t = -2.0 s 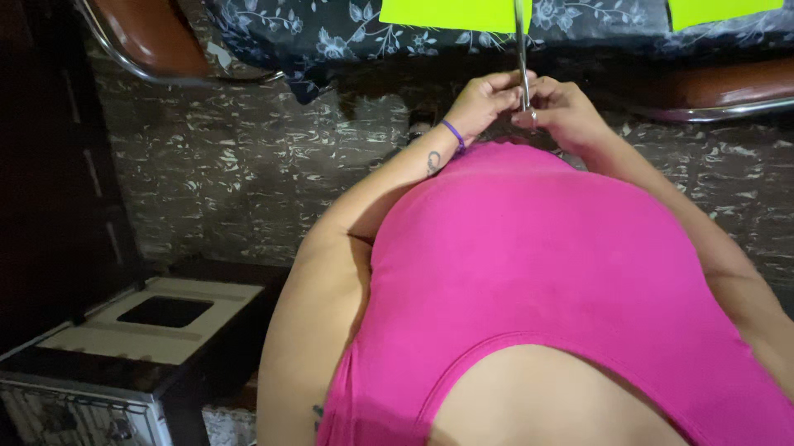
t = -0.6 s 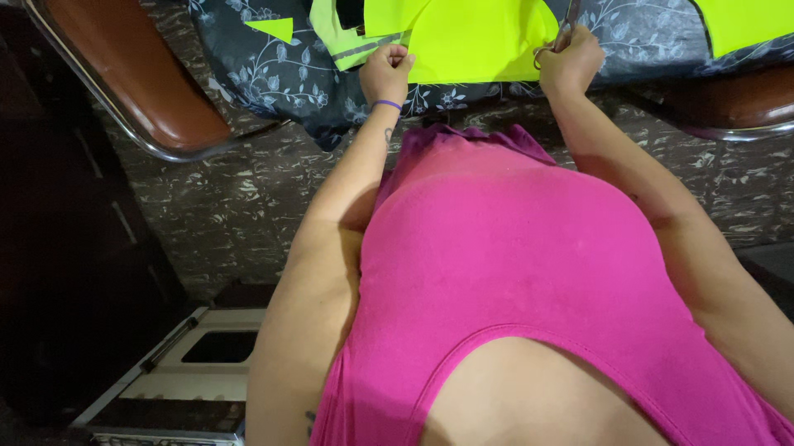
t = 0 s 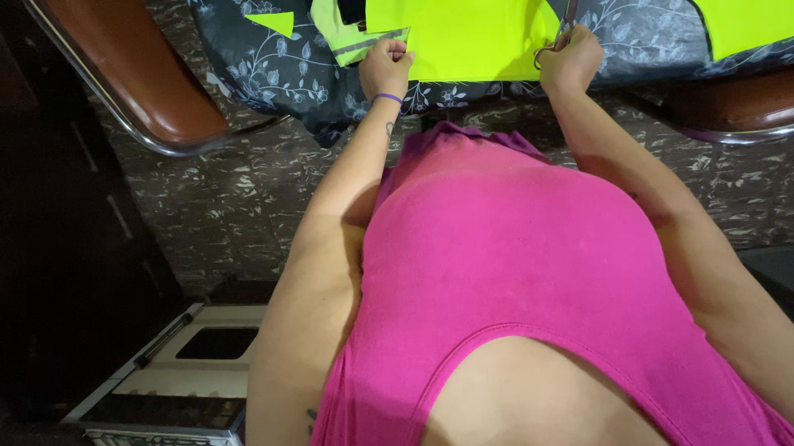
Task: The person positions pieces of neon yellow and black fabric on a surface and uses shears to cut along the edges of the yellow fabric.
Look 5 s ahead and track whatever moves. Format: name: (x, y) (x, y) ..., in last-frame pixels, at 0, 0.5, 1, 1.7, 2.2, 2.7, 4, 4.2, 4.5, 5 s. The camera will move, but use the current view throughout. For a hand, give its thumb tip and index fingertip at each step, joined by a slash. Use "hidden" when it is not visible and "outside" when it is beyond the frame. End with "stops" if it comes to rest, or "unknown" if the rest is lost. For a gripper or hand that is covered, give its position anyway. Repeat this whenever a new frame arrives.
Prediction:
metal shears: (566, 27) (589, 46) (547, 131) (540, 126) (539, 118) (539, 123) (531, 106) (528, 102) stops
rounded neon yellow fabric panel: (481, 40) (486, 42) (485, 57) (486, 69) (480, 68) (480, 68) (474, 63) stops
left hand: (412, 53)/(406, 50) (434, 63)/(423, 40) (494, 131)/(508, 88) (496, 134)/(512, 88) (496, 136)/(513, 88) (495, 137)/(512, 89) (495, 135)/(510, 81) stops
right hand: (546, 56)/(559, 49) (562, 58)/(571, 62) (547, 172)/(544, 163) (532, 159)/(535, 158) (531, 152)/(533, 153) (533, 155)/(535, 158) (522, 135)/(524, 138) stops

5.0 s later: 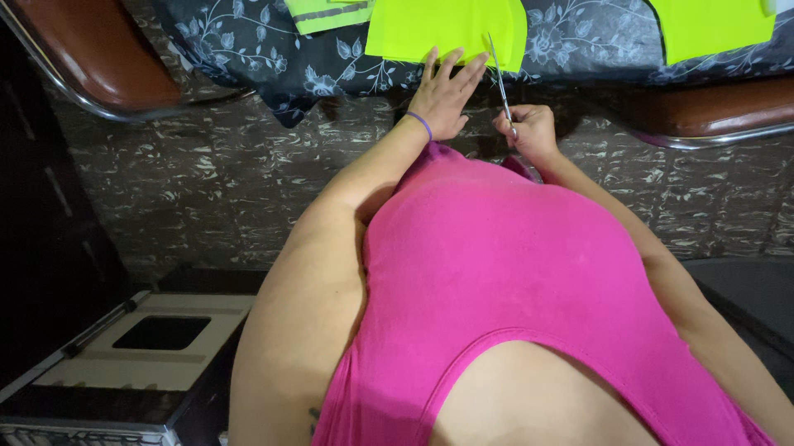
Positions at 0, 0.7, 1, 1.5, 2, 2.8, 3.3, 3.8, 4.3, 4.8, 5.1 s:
metal shears: (501, 87) (498, 70) (496, 66) (496, 67) (497, 58) (495, 53) (494, 55) (499, 49) (501, 49) (500, 47) (503, 38)
left hand: (466, 117)/(484, 66) (457, 117)/(483, 65) (457, 117)/(482, 64) (458, 115)/(483, 61) (458, 118)/(481, 65) (462, 120)/(482, 66) (461, 123)/(480, 71) (462, 130)/(488, 79) (462, 131)/(486, 80) stops
right hand: (495, 119)/(498, 127) (487, 103)/(492, 107) (484, 98)/(491, 105) (485, 95)/(494, 106) (488, 91)/(496, 98) (487, 83)/(501, 98) (483, 88)/(492, 102) (486, 79)/(493, 89) (491, 81)/(496, 89) (492, 82)/(496, 89) (492, 73)/(497, 80)

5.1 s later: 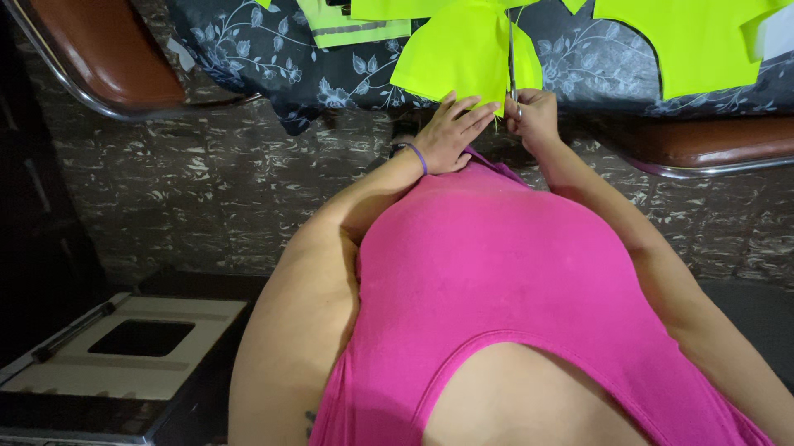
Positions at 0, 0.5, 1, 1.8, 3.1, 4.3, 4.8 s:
metal shears: (512, 67) (514, 67) (524, 71) (600, 76) (529, 122) (541, 106) (540, 105)
rounded neon yellow fabric panel: (459, 53) (459, 53) (459, 55) (466, 69) (472, 78) stops
left hand: (468, 156)/(497, 112) (467, 157)/(497, 113) (467, 156)/(496, 118) (460, 139)/(480, 99) (417, 76)/(412, 69) (422, 67)/(414, 63) (419, 74)/(412, 70)
right hand: (500, 98)/(504, 105) (502, 101)/(505, 105) (510, 107)/(515, 113) (584, 112)/(603, 121) (504, 114)/(515, 123) (522, 108)/(531, 110) (519, 111)/(528, 115)

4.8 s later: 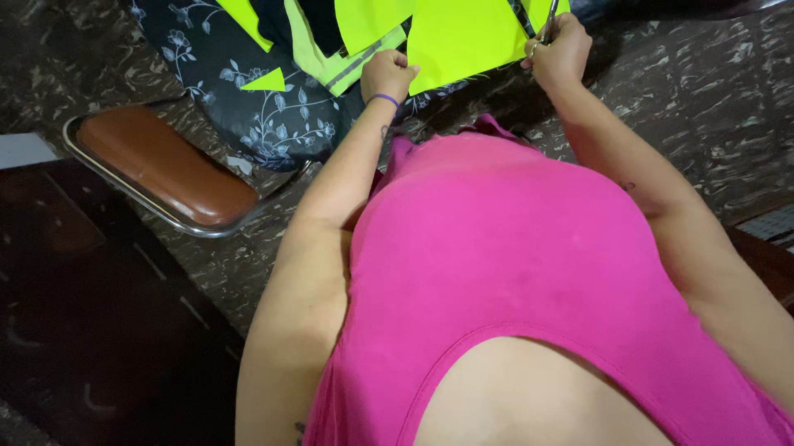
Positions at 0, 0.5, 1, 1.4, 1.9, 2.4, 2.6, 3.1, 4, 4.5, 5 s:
metal shears: (550, 22) (550, 19) (554, 23) (547, 25) (543, 19) (558, 26) (532, 79) (472, 124) (447, 110) stops
rounded neon yellow fabric panel: (465, 40) (464, 37) (464, 39) (467, 42) (465, 45) (468, 41) (468, 42) (456, 56) (451, 47) stops
left hand: (418, 67)/(410, 68) (416, 74)/(410, 75) (421, 62)/(403, 62) (427, 53)/(410, 71) (420, 55)/(412, 65) (418, 57)/(402, 54) (430, 82)/(426, 64) (429, 110)/(432, 87) (414, 121)/(429, 87) (411, 121)/(428, 90) (412, 121)/(428, 97)
right hand: (531, 42)/(542, 39) (531, 44)/(542, 41) (520, 43)/(543, 52) (526, 38)/(541, 35) (530, 20)/(547, 24) (537, 27)/(556, 34) (511, 103)/(523, 98) (484, 167)/(483, 160) (438, 145)/(445, 142) stops

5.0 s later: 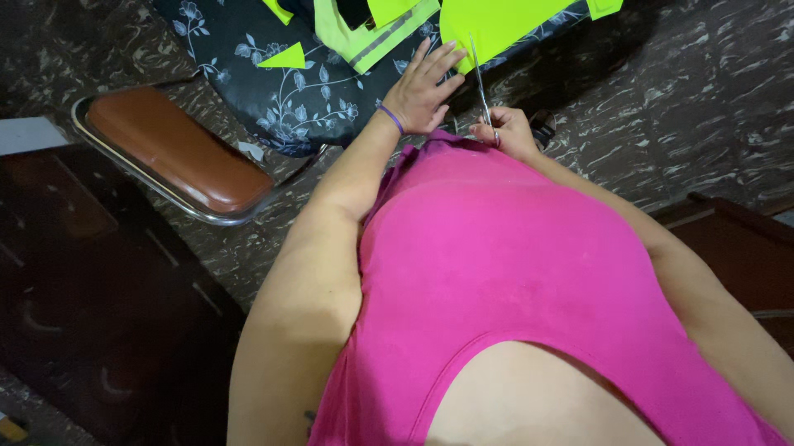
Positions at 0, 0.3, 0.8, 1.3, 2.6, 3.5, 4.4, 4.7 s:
left hand: (445, 107)/(463, 80) (443, 110)/(467, 74) (441, 110)/(465, 65) (439, 109)/(466, 64) (449, 91)/(462, 74) (446, 99)/(449, 76) stops
right hand: (470, 128)/(480, 130) (471, 130)/(478, 130) (471, 130)/(479, 132) (469, 125)/(476, 127) (466, 123)/(476, 130) (470, 127)/(473, 127) (467, 111)/(476, 120) (467, 114)/(477, 121)

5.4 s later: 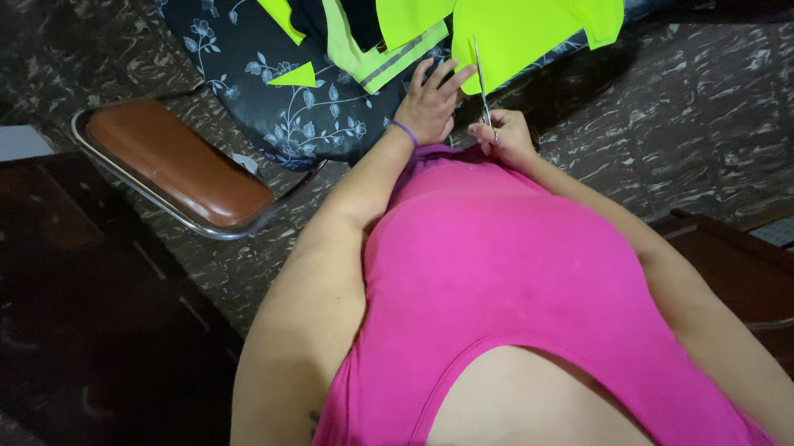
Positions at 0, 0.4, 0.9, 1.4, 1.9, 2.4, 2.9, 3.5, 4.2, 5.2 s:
metal shears: (483, 90) (481, 84) (482, 80) (481, 66) (481, 62) (483, 54) (481, 57) (489, 62) outside outside
rounded neon yellow fabric panel: (509, 35) (509, 33) (511, 28) (514, 22) (516, 17) (515, 15) (512, 18) (515, 18) (517, 15) (524, 19)
curved neon yellow fabric offcut: (603, 20) (603, 20) (603, 20) (603, 20) (603, 20) (603, 20) (603, 20) (603, 20) outside (589, 17)
narrow neon yellow fabric offcut: hidden hidden hidden hidden hidden (467, 58) (466, 60) (460, 62) (310, 16) hidden
left hand: (449, 112)/(456, 99) (450, 111)/(456, 99) (447, 113)/(456, 100) (450, 116)/(458, 103) (455, 115)/(455, 102) (453, 119)/(460, 98) (452, 120)/(461, 98) (453, 118)/(455, 102) (337, 59)/(331, 31) (522, 74)/(489, 93)
right hand: (468, 127)/(481, 136) (470, 117)/(484, 129) (469, 115)/(487, 128) (472, 102)/(492, 113) (473, 105)/(486, 109) (476, 90)/(487, 96) (473, 95)/(489, 96) (483, 105)/(497, 108) (576, 17)/outside (578, 3)/outside

